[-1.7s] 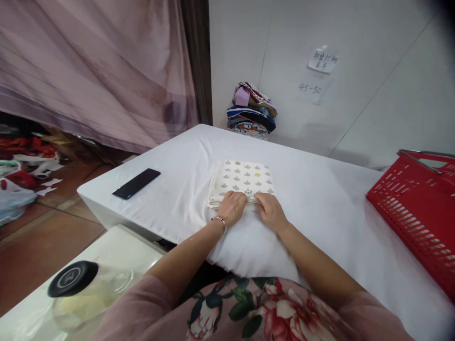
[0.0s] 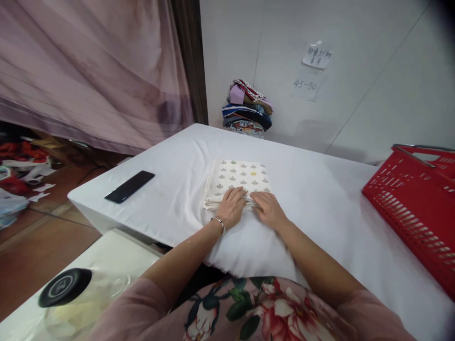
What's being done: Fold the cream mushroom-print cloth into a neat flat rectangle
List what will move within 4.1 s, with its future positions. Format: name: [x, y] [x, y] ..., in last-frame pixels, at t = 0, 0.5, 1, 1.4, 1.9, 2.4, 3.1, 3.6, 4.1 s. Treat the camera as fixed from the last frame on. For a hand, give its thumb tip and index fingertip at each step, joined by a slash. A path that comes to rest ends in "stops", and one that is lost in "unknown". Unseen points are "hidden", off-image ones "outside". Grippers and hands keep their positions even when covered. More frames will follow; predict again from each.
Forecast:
left hand: [242, 203]/[246, 204] [243, 202]/[246, 203] [243, 202]/[247, 204] [244, 203]/[247, 205] [245, 204]/[246, 204] [262, 201]/[261, 202] [262, 204]/[264, 206] [261, 202]/[263, 203] [226, 200]/[236, 193]
right hand: [254, 206]/[249, 196] [251, 203]/[248, 195] [251, 202]/[247, 194] [269, 205]/[261, 190] [270, 205]/[259, 191] [272, 207]/[266, 188] [271, 206]/[264, 190] [268, 207]/[259, 193] [268, 206]/[258, 195]

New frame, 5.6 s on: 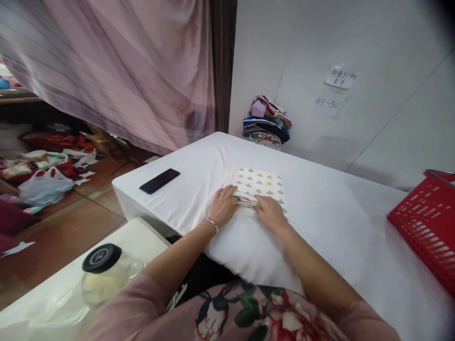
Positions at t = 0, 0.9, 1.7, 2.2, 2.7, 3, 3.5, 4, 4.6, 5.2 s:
cream mushroom-print cloth: [255, 190] [255, 191] [254, 191] [253, 191] [253, 191] [253, 190] [253, 192] [263, 197] [273, 207] [272, 205]
left hand: [236, 203]/[237, 203] [231, 204]/[235, 202] [232, 204]/[236, 206] [231, 207]/[236, 208] [232, 211]/[239, 204] [242, 205]/[242, 204] [241, 201]/[240, 194] [237, 198]/[235, 193] [250, 186]/[243, 187] [245, 185]/[243, 190]
right hand: [258, 206]/[254, 198] [250, 207]/[246, 197] [251, 208]/[246, 197] [245, 211]/[238, 201] [256, 219]/[251, 206] [274, 224]/[272, 208] [273, 217]/[272, 203] [286, 201]/[290, 190] [301, 211]/[302, 205] [301, 213]/[301, 206]

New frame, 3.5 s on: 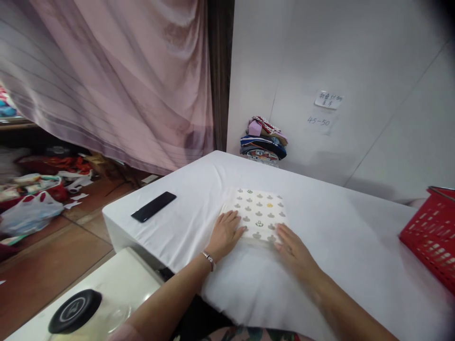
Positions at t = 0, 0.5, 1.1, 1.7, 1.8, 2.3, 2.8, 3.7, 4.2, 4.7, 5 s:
cream mushroom-print cloth: [255, 215] [266, 220] [278, 231] [276, 228] [276, 228] [276, 228] [277, 227] [277, 227] stops
left hand: [242, 227]/[241, 218] [238, 223]/[235, 216] [251, 208]/[244, 209] [246, 207]/[243, 212] [248, 206]/[244, 211] [248, 198]/[244, 204] [248, 205]/[244, 216] [252, 223]/[244, 227] [245, 224]/[240, 225] [244, 221]/[240, 219] [241, 223]/[240, 223]
right hand: [278, 244]/[276, 227] [291, 224]/[293, 210] [308, 235]/[308, 227] [308, 237]/[307, 228] [307, 237]/[307, 228] [307, 236]/[307, 228] [308, 236]/[307, 227] [308, 236]/[308, 228] [307, 237]/[307, 228] [302, 230]/[299, 220] [259, 215]/[258, 200]

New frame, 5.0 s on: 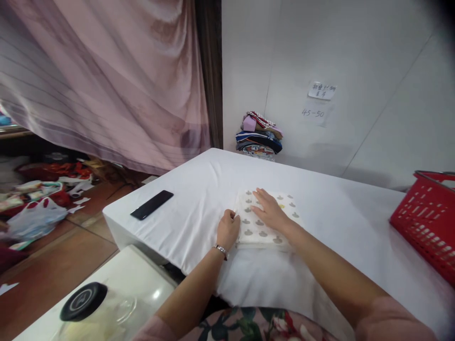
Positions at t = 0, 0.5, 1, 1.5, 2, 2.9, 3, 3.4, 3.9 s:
left hand: [236, 217]/[235, 217] [234, 219]/[234, 218] [235, 219]/[234, 217] [236, 216]/[233, 212] [242, 209]/[240, 205] [251, 240]/[256, 221] [251, 239]/[256, 221] [240, 230]/[247, 216] [265, 235]/[266, 223]
right hand: [252, 207]/[251, 194] [238, 205]/[236, 196] [245, 206]/[243, 197] [292, 214]/[298, 205] [296, 214]/[300, 204] [300, 233]/[298, 222] [302, 222]/[304, 214] [295, 230]/[303, 214] [270, 207]/[269, 197]

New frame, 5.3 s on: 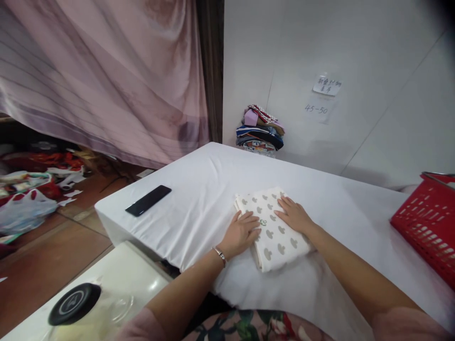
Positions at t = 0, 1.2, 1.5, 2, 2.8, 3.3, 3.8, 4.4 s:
cream mushroom-print cloth: [274, 225] [284, 213] [285, 210] [286, 210] [287, 203] stops
left hand: [259, 231]/[263, 228] [270, 223]/[272, 215] [254, 207]/[256, 202] [251, 201]/[253, 199] [265, 216]/[267, 212] [269, 218]/[273, 210] [275, 219]/[276, 217] [279, 217]/[279, 213]
right hand: [276, 212]/[277, 201] [279, 212]/[278, 198] [276, 241]/[271, 221] [294, 246]/[284, 230] [295, 227]/[290, 218] [296, 224]/[289, 218] [296, 226]/[289, 217] [286, 230]/[281, 214]

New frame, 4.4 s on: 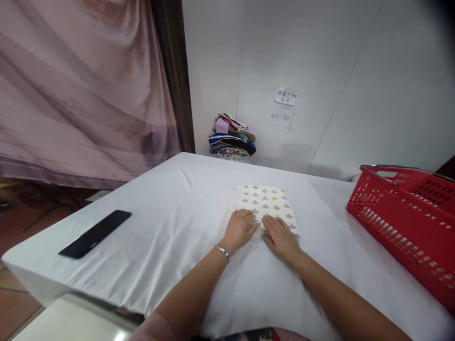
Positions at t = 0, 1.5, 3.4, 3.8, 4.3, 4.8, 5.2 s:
left hand: [257, 225]/[257, 220] [241, 199]/[234, 202] unknown

